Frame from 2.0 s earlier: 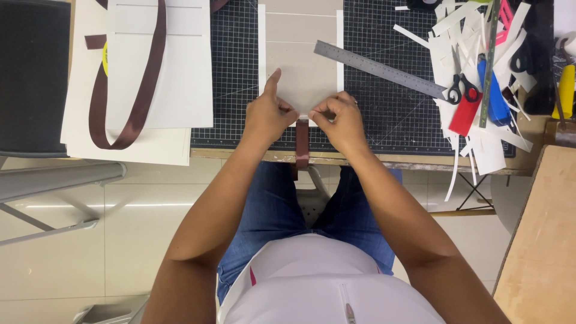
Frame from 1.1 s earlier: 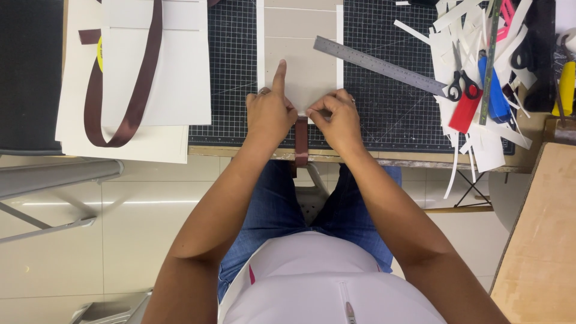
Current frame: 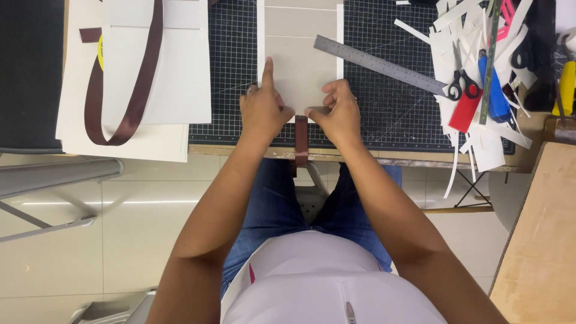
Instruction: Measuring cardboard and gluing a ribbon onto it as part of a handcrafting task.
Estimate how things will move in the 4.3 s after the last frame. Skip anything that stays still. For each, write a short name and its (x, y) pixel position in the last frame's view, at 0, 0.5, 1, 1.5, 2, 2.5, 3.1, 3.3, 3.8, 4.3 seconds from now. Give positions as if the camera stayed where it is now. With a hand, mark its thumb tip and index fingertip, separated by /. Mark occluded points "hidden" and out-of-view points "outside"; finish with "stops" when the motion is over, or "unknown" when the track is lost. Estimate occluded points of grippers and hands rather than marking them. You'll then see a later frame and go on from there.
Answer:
steel ruler: (383, 66) (383, 66) (383, 66) (383, 66) (383, 66) (383, 66) (378, 66) (389, 55) (422, 60) (422, 60)
left hand: (286, 111)/(267, 60) (299, 117)/(268, 63) (287, 112)/(269, 70) (293, 114)/(270, 69) (291, 115)/(270, 71) (288, 108)/(269, 69) (239, 98)/(238, 80) (250, 106)/(241, 82) (284, 109)/(262, 81) (260, 87)/(233, 68)
right hand: (307, 111)/(325, 93) (312, 111)/(327, 88) (314, 114)/(326, 86) (308, 111)/(324, 87) (305, 115)/(322, 86) (313, 106)/(329, 82) (393, 79)/(406, 72) (400, 75)/(418, 68) (324, 99)/(341, 73) (329, 95)/(342, 86)

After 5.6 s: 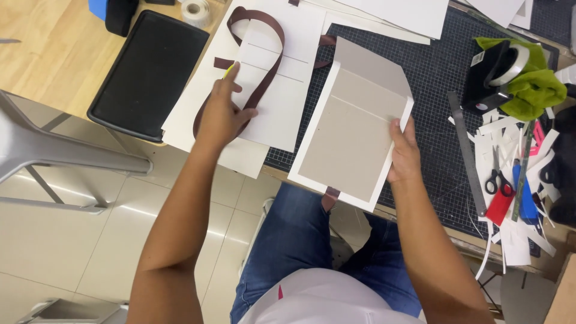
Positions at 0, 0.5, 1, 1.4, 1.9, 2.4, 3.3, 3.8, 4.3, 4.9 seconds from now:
grey cardboard panel with white border and attached ribbon: (356, 119) (306, 63) (277, 78) (274, 75) stops
long brown satin ribbon: (248, 106) (163, 109) (153, 115) (148, 115) (154, 113) stops
grey cardboard panel with white border: hidden hidden hidden hidden hidden outside (384, 67) (388, 119) (394, 110) (399, 110)
left hand: (253, 114)/(236, 66) (139, 94)/(120, 94) (142, 118)/(130, 121) (138, 119)/(115, 119) (190, 112)/(160, 92) (266, 130)/(246, 103) (405, 106)/(392, 26) (364, 145)/(336, 109) (367, 153)/(355, 107) (374, 182)/(374, 135)
right hand: (396, 119)/(399, 103) (346, 65)/(351, 50) (304, 66)/(317, 50) (302, 77)/(321, 58) (358, 56)/(361, 66) (407, 38)/(412, 5) unknown

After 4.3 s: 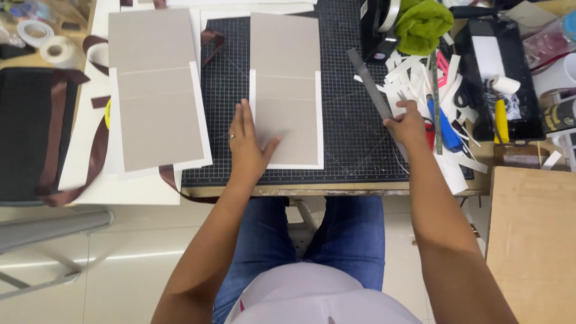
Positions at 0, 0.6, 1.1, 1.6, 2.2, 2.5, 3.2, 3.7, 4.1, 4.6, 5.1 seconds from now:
steel ruler: (378, 101) (368, 102) (347, 150) stops
left hand: (278, 141)/(244, 101) (297, 166)/(277, 122) (288, 160)/(279, 132) (287, 159)/(281, 132) (288, 160)/(287, 136) stops
right hand: (385, 123)/(398, 107) (391, 120)/(392, 115) (358, 156)/(362, 144) (360, 154)/(361, 142) stops

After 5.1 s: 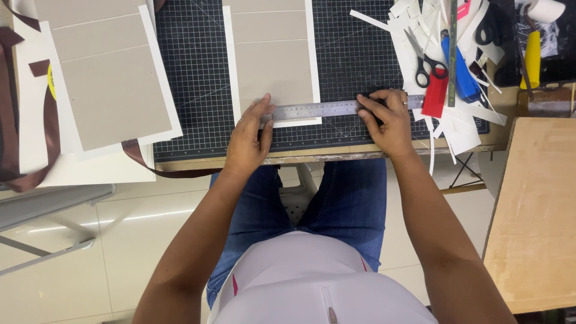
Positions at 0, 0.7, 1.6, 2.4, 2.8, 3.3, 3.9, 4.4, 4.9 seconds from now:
brown satin ribbon strip: (19, 16) (19, 16) (19, 16) outside outside hidden hidden (314, 132) (316, 190)
left hand: (270, 122)/(269, 96) (270, 120)/(268, 95) (269, 120)/(268, 94) (217, 84)/(222, 77) outside unknown
right hand: (361, 110)/(359, 97) (361, 109)/(359, 96) (360, 109)/(358, 96) (368, 106)/(378, 84) (372, 102)/(384, 82) (378, 100)/(389, 80) (353, 98)/(348, 100) (312, 121)/(300, 117) (316, 219)/(314, 215)

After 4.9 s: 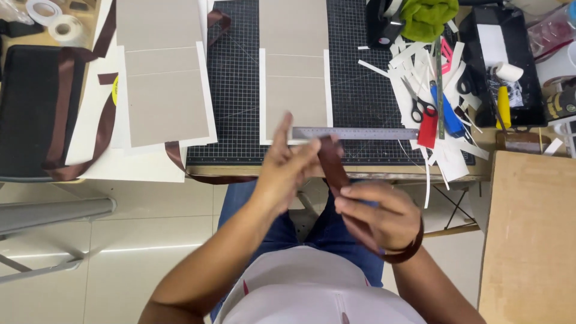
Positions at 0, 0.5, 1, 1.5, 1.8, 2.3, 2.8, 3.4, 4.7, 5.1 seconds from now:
brown satin ribbon strip: (340, 184) (324, 156) (338, 164) (366, 210) (363, 195) (363, 172) (369, 175) (364, 179) (334, 157) (333, 161)
long thin glue brush: (498, 114) (498, 114) (498, 114) (503, 125) (532, 92) (526, 59) (537, 88) (536, 93) (435, 155) (428, 160)
left hand: (313, 143)/(290, 118) (312, 104)/(278, 68) (322, 139)/(318, 116) (356, 187)/(368, 178) (354, 178)/(363, 171) (353, 173)/(362, 168) (357, 177)/(367, 172) (355, 180)/(364, 173) (330, 165)/(333, 149) (331, 165)/(334, 151)
right hand: (338, 210)/(338, 205) (327, 223)/(324, 218) (382, 210)/(381, 209) (494, 125)/(509, 123) (529, 83)/(528, 84) (521, 53)/(515, 59) (537, 83)/(528, 86) (536, 86)/(525, 92) (405, 151)/(387, 149) (398, 153)/(381, 152)

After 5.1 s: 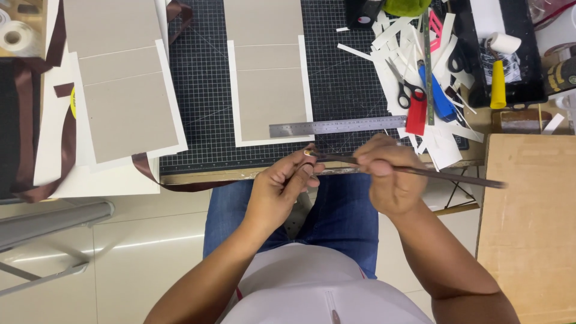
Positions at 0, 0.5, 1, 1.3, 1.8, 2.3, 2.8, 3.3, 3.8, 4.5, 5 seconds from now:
brown satin ribbon strip: (307, 169) (304, 167) (303, 169) (301, 173) (300, 181) (299, 183) (300, 184) (305, 184) (310, 183) (306, 165) (322, 169)
long thin glue brush: (405, 169) (407, 166) (406, 164) (406, 166) (416, 165) (420, 168) (424, 174) (429, 168) (474, 132) (539, 75) (495, 91)
left hand: (310, 170)/(313, 152) (307, 168)/(310, 150) (306, 168)/(311, 153) (307, 168)/(314, 155) (308, 166)/(315, 154) (307, 165)/(315, 154) (309, 165)/(318, 160) (314, 167)/(322, 162) (318, 169)/(325, 157) (309, 163)/(300, 125) (319, 183)/(298, 126)
right hand: (375, 159)/(358, 157) (379, 158)/(359, 155) (380, 155)/(360, 153) (381, 158)/(361, 153) (384, 157)/(365, 153) (392, 165)/(371, 159) (397, 174)/(374, 165) (403, 169)/(378, 162) (449, 122)/(422, 125) (537, 97)/(544, 67) (322, 175)/(311, 154)

